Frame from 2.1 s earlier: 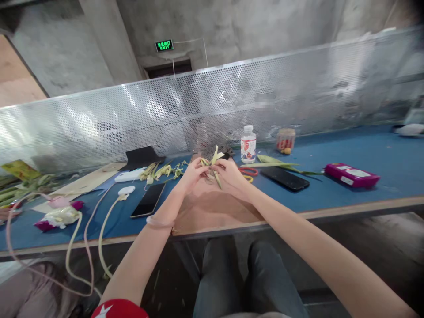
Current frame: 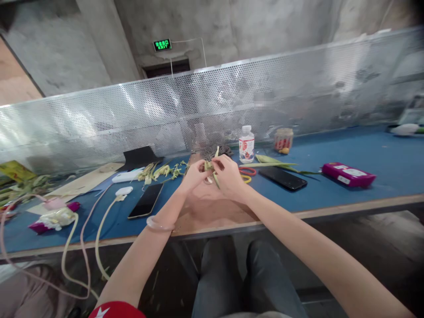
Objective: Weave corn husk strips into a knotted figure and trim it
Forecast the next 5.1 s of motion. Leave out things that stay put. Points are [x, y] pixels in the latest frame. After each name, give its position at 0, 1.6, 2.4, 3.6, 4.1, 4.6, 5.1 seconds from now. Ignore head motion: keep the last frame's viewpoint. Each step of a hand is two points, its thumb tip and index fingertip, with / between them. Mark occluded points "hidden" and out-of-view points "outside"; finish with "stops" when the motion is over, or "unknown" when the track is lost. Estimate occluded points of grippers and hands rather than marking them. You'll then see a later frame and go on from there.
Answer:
left hand: [214, 172]/[211, 169] [201, 162]/[203, 164] unknown
right hand: [214, 164]/[211, 164] [214, 169]/[206, 155] [219, 167]/[214, 146] [228, 163]/[220, 149] [229, 163]/[220, 149] [217, 168]/[211, 155] [216, 166]/[215, 146]

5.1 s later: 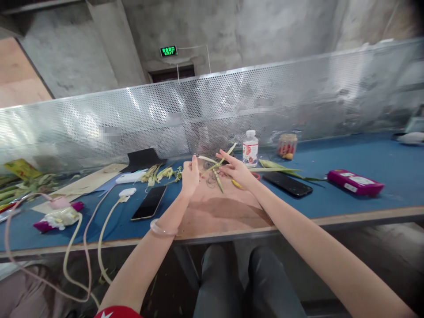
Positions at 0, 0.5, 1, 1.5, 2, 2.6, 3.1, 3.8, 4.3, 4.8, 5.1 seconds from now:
left hand: [194, 157]/[200, 166] [212, 163]/[216, 168] [217, 170]/[217, 172] [217, 170]/[216, 172] [212, 164]/[213, 167] [208, 164]/[209, 176] [211, 165]/[212, 171] [214, 168]/[213, 170] [215, 169]/[215, 169] [216, 171]/[217, 165] [212, 170]/[216, 169]
right hand: [220, 170]/[219, 149] [218, 171]/[212, 159] [221, 168]/[216, 171] [221, 169]/[217, 171] [219, 169]/[212, 162] [217, 175]/[211, 161] [221, 173]/[212, 163] [216, 173]/[215, 167] [218, 171]/[216, 167] [221, 170]/[214, 163] [222, 170]/[219, 171]

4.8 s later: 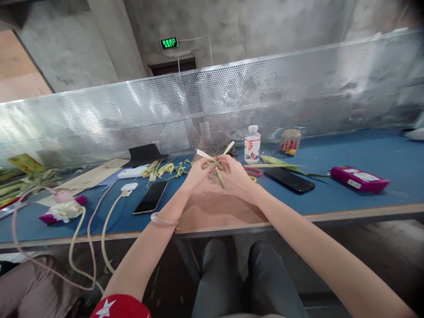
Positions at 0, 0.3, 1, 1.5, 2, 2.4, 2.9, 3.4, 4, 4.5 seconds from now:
left hand: [217, 166]/[218, 161] [213, 165]/[217, 165] [216, 167]/[216, 169] [214, 166]/[213, 165] [211, 160]/[214, 163] [211, 161]/[213, 166] [215, 166]/[216, 167] [214, 167]/[216, 165] [212, 168]/[211, 165] [210, 163]/[205, 157]
right hand: [222, 166]/[215, 159] [223, 166]/[220, 167] [220, 168]/[220, 172] [220, 166]/[219, 164] [213, 171]/[213, 172] [214, 174]/[216, 178] [216, 174]/[215, 178] [221, 169]/[215, 167] [220, 169]/[209, 164] [220, 168]/[211, 159]

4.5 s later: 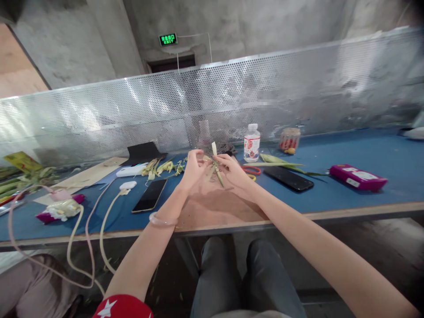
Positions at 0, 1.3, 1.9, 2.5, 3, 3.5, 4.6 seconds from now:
left hand: [210, 161]/[204, 155] [217, 169]/[219, 168] [218, 167]/[218, 165] [212, 162]/[212, 156] [214, 165]/[214, 165] [217, 170]/[218, 167] [218, 171]/[217, 171]

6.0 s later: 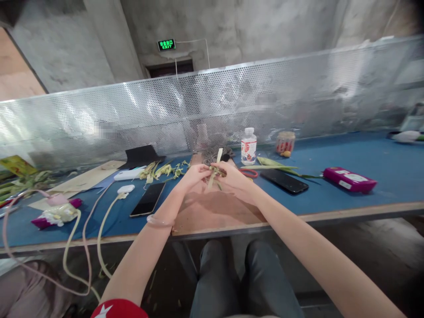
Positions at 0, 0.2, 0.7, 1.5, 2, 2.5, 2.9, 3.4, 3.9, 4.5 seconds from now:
right hand: [215, 177]/[209, 165] [214, 178]/[209, 164] [217, 178]/[208, 165] [211, 180]/[207, 165] [213, 175]/[208, 173] [211, 181]/[205, 176] [212, 179]/[208, 178] [215, 168]/[216, 170] [215, 169]/[216, 171] [219, 170]/[217, 171]

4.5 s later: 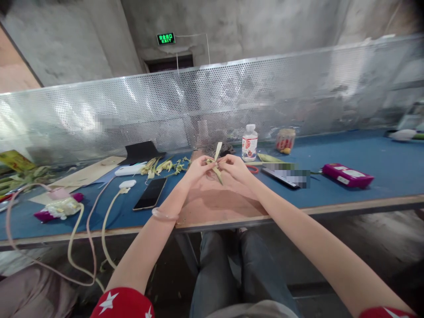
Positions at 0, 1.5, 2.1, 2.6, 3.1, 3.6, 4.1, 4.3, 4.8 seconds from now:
right hand: [221, 165]/[218, 166] [219, 163]/[220, 148] [222, 160]/[220, 146] unknown

